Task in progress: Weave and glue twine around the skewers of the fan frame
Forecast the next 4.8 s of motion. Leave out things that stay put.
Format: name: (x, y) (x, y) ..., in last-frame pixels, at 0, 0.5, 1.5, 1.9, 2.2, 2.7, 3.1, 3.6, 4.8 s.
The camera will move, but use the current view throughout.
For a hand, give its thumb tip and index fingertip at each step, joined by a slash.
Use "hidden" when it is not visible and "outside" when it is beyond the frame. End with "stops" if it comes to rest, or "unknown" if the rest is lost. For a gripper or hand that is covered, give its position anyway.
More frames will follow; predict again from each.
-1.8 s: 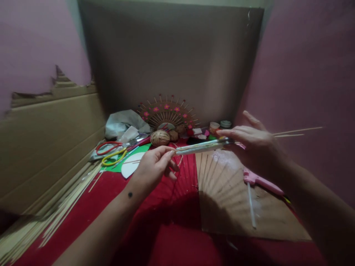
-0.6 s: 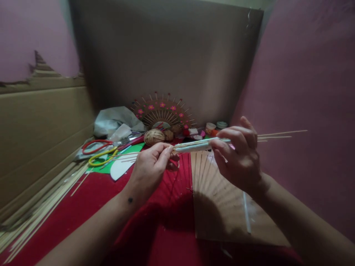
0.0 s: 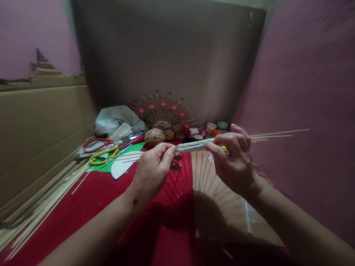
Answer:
fan frame of bamboo skewers with white base: (203, 146) (205, 148) (205, 151) (202, 150) (187, 143) (198, 138) (201, 139) (199, 141) (200, 136)
short bamboo stick: (80, 183) (80, 183) (80, 183) (80, 183) (80, 183) (88, 184) (96, 185) (151, 131) (162, 114)
left hand: (177, 147)/(179, 152) (177, 148)/(179, 152) (175, 149)/(181, 151) (169, 159)/(175, 142) (110, 176)/(112, 176) (83, 184)/(86, 182) (98, 172)/(109, 159) (165, 134)/(174, 139) (178, 119)/(173, 122)
right hand: (215, 148)/(206, 146) (207, 149)/(206, 137) (187, 150)/(183, 149) (184, 151)/(183, 147) (185, 146)/(185, 138) (193, 137)/(195, 135) (192, 138)/(193, 134) (192, 141)/(189, 136) (194, 135)/(195, 139)

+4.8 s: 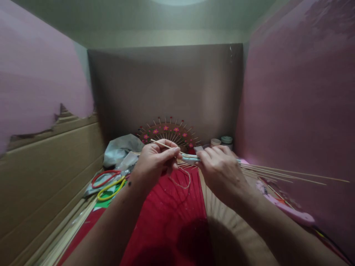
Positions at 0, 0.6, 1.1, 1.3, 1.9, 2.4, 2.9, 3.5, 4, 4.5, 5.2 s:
short bamboo stick: (166, 146) (166, 146) (168, 147) (168, 147) (176, 143) hidden hidden hidden (177, 157) (177, 159) (171, 158)
left hand: (181, 149)/(177, 151) (178, 146)/(174, 149) (182, 148)/(176, 150) (182, 149)/(177, 151) (171, 156)/(177, 146) (177, 161)/(178, 157) (178, 159)/(180, 156) (176, 161)/(178, 163) (170, 161)/(172, 160) (172, 160)/(172, 165) (166, 159)/(169, 163)

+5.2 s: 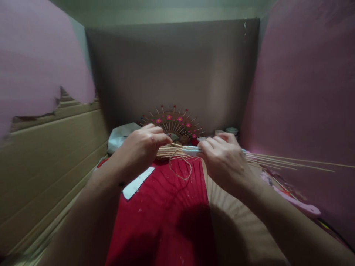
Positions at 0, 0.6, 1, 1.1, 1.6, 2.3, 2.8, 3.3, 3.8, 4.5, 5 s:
short bamboo stick: (174, 145) (175, 148) (172, 147) (173, 147) (174, 148) (179, 128) (171, 130) (171, 130) (174, 131) (168, 128) (174, 130)
left hand: (169, 145)/(172, 149) (168, 149)/(171, 155) (166, 146)/(169, 153) (166, 146)/(170, 153) (165, 148)/(169, 157) (177, 138)/(178, 137) (178, 134)/(179, 137) (178, 134)/(180, 138) (180, 137)/(182, 139) (176, 130)/(176, 135) (182, 134)/(183, 138)

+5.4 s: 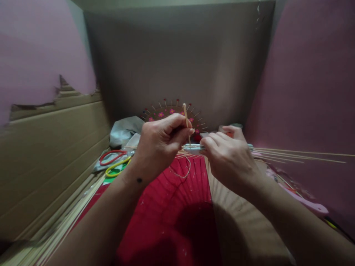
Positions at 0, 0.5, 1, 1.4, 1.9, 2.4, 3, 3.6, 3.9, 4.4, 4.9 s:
short bamboo stick: (187, 124) (170, 124) (177, 122) (180, 123) (179, 123) (180, 124) (183, 124) (192, 120) (190, 129) (188, 141) (175, 111)
left hand: (192, 131)/(193, 134) (176, 124)/(173, 128) (185, 125)/(183, 130) (188, 126)/(187, 132) (185, 125)/(184, 131) (187, 126)/(186, 132) (190, 128)/(189, 135) (189, 133)/(194, 138) (198, 145)/(201, 138) (192, 144)/(194, 141) (180, 121)/(178, 123)
right hand: (207, 147)/(205, 152) (208, 146)/(205, 148) (209, 147)/(206, 151) (210, 147)/(206, 150) (209, 146)/(207, 151) (208, 146)/(206, 151) (209, 147)/(206, 151) (207, 145)/(206, 149) (207, 142)/(205, 146) (225, 140)/(226, 137) (227, 141)/(231, 139)

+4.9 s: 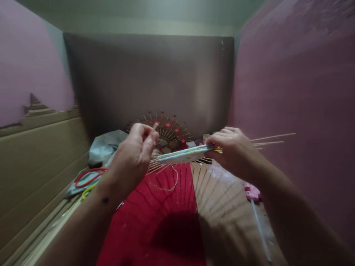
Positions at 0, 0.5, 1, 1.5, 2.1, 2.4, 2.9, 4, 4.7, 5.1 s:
fan frame of bamboo skewers with white base: (190, 154) (202, 155) (199, 156) (200, 156) (201, 155) (201, 156) (201, 156) (196, 159) (194, 159) (192, 159)
short bamboo stick: (154, 129) (193, 146) (186, 147) (190, 148) (190, 149) (191, 150) (191, 150) (184, 147) (183, 145) (178, 142)
left hand: (159, 137)/(158, 139) (196, 147)/(202, 147) (193, 148)/(198, 149) (195, 152)/(201, 152) (195, 153)/(202, 152) (195, 154)/(203, 153) (197, 155)/(201, 155) (186, 144)/(193, 149) (185, 139)/(187, 147) (178, 134)/(178, 144)
right hand: (205, 152)/(207, 150) (201, 155)/(206, 156) (203, 155)/(205, 155) (202, 155)/(205, 155) (206, 153)/(204, 154) (206, 153)/(203, 154) (208, 153)/(206, 158) (207, 154)/(204, 159) stops

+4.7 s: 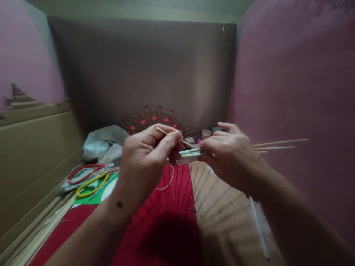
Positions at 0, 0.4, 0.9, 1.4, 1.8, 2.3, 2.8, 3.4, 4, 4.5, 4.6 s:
left hand: (181, 134)/(182, 142) (173, 129)/(173, 139) (177, 132)/(179, 142) (180, 133)/(183, 142) (179, 134)/(180, 145) (174, 133)/(174, 144) (174, 132)/(177, 142) (174, 133)/(176, 144) (178, 134)/(178, 143) (179, 135)/(179, 145) (176, 134)/(177, 145)

